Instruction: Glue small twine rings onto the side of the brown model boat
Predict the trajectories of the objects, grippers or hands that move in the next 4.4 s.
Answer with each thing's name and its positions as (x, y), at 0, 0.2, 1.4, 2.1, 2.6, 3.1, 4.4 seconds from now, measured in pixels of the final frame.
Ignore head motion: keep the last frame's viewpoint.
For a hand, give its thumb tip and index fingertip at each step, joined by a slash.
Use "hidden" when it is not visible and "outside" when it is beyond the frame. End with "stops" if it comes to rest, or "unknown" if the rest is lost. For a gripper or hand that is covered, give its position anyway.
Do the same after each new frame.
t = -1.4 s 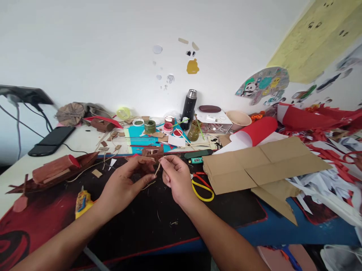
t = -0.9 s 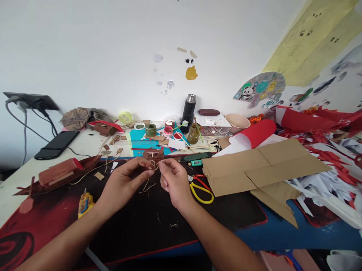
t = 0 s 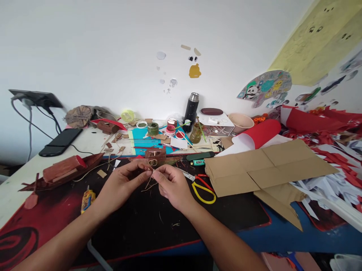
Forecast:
small tan twine ring: (153, 172) (153, 173) (149, 186) (149, 186) (149, 187) (151, 187) (152, 188)
left hand: (155, 172)/(152, 173) (151, 173)/(152, 173) (146, 184)/(151, 185) (149, 184)/(148, 186) (147, 184)/(149, 185) (147, 185)/(150, 186) (148, 188)/(151, 190)
right hand: (153, 171)/(156, 177) (154, 170)/(157, 177) (148, 182)/(152, 188) (150, 184)/(153, 188) (151, 185)/(154, 189) (149, 188)/(154, 190) (151, 191)/(155, 193)

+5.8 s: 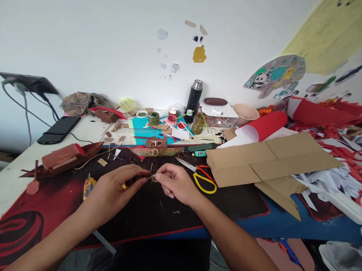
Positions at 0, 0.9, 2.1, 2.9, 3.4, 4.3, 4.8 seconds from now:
small tan twine ring: (154, 178) (154, 179) (152, 179) (149, 182) (148, 182) (88, 176) (68, 182)
yellow hot glue gun: (89, 188) (89, 188) (89, 188) (89, 188) (89, 188) (89, 188) (81, 199)
left hand: (148, 178)/(150, 175) (152, 178)/(152, 178) (147, 180)/(150, 181) (148, 179)/(147, 183) (148, 179)/(146, 185) (88, 174)/(86, 178) (59, 184)/(67, 183)
right hand: (151, 176)/(157, 179) (152, 176)/(157, 179) (149, 179)/(155, 182) (148, 179)/(153, 181) (147, 181)/(152, 182) (125, 195)/(128, 189) (94, 210)/(102, 187)

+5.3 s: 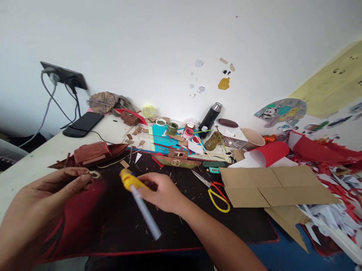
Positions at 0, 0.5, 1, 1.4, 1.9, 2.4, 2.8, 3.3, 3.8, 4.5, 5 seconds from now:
small tan twine ring: (94, 175) (135, 181) (145, 171) (143, 170) (143, 171) (144, 173) (144, 173) (143, 172) (145, 169) (143, 169) (125, 166)
yellow hot glue gun: (130, 181) (171, 164) (178, 162) (180, 166) (174, 170) (173, 170) (173, 171) (173, 171) (172, 172) (170, 173) (141, 202)
left hand: (93, 174)/(90, 176) (135, 179)/(131, 182) (144, 170)/(140, 172) (142, 170)/(138, 171) (141, 171)/(138, 172) (143, 172)/(138, 173) (144, 172)/(138, 173) (141, 172)/(139, 172) (140, 170)/(141, 172) (138, 170)/(138, 170) (126, 167)/(118, 166)
right hand: (130, 193)/(132, 185) (167, 174)/(160, 177) (171, 168)/(163, 178) (173, 172)/(165, 184) (168, 175)/(163, 191) (167, 175)/(164, 193) (167, 176)/(164, 194) (167, 175)/(165, 193) (165, 177)/(166, 196) (164, 179)/(168, 197) (143, 210)/(146, 198)

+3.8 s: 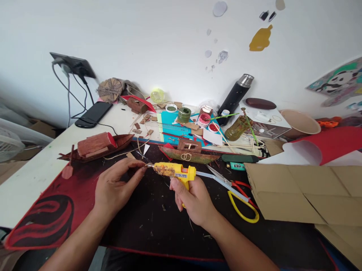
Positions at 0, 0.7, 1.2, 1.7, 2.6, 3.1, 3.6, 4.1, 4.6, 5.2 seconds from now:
small tan twine ring: (149, 165) (148, 164) (123, 162) (146, 174) (170, 191) (170, 192) (171, 192) (172, 191) stops
yellow hot glue gun: (178, 172) (177, 172) (147, 199) (139, 204) (142, 213) stops
left hand: (143, 166)/(145, 167) (141, 166)/(142, 166) (122, 165)/(116, 162) (146, 176)/(138, 172) (171, 191)/(170, 193) (172, 193)/(168, 196) (173, 195)/(169, 197) (175, 190)/(171, 193) stops
right hand: (171, 178)/(174, 197) (169, 179)/(176, 198) (150, 208)/(153, 195) (155, 199)/(156, 188) (172, 190)/(168, 188) (173, 189)/(171, 190) (173, 190)/(173, 193) (176, 189)/(174, 192) (177, 188)/(175, 191) (177, 190)/(173, 187)

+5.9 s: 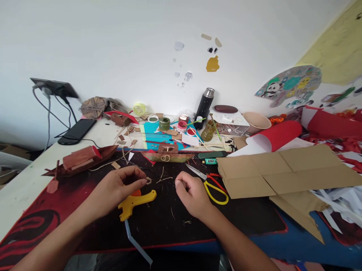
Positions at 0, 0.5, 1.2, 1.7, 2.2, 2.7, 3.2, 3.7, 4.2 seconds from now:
small tan twine ring: (148, 181) (156, 182) (160, 186) (160, 186) (160, 187) (160, 187) (160, 185) (162, 185) (162, 189)
left hand: (151, 179)/(144, 184) (159, 181)/(153, 184) (161, 186)/(159, 190) (162, 185)/(161, 187) (164, 184)/(160, 190) (165, 188)/(159, 192) (161, 183)/(157, 188) (161, 186)/(159, 189) (161, 188)/(161, 189)
right hand: (176, 182)/(180, 190) (165, 180)/(167, 186) (163, 186)/(160, 185) (163, 186)/(162, 187) (164, 185)/(162, 188) (163, 186)/(161, 189) (164, 185)/(162, 183) (163, 185)/(162, 187) (163, 189)/(163, 191)

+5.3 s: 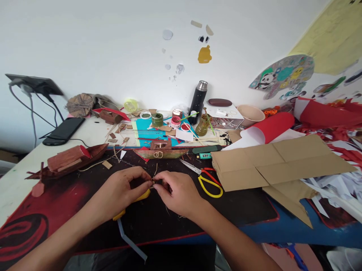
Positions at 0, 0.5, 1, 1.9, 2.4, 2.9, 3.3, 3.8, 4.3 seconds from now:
small tan twine ring: (153, 183) (154, 183) (156, 181) (146, 175) (115, 173) (86, 171) (61, 172) (91, 166) (94, 167)
yellow hot glue gun: (120, 214) (120, 214) (120, 214) (120, 214) (110, 207) (99, 201) (102, 172) (106, 155) (107, 150)
left hand: (154, 181)/(151, 186) (155, 179)/(154, 184) (156, 181)/(154, 185) (146, 176)/(142, 180) (115, 173)/(115, 179) (85, 169)/(88, 182) (65, 172)/(68, 180) (92, 165)/(93, 174) (96, 166)/(97, 177)
right hand: (154, 185)/(153, 182) (158, 183)/(156, 185) (160, 180)/(160, 181) (159, 180)/(159, 179) (129, 211)/(130, 194) (128, 205)/(127, 196) (134, 179)/(138, 176) (138, 167)/(147, 176) (126, 169)/(126, 175)

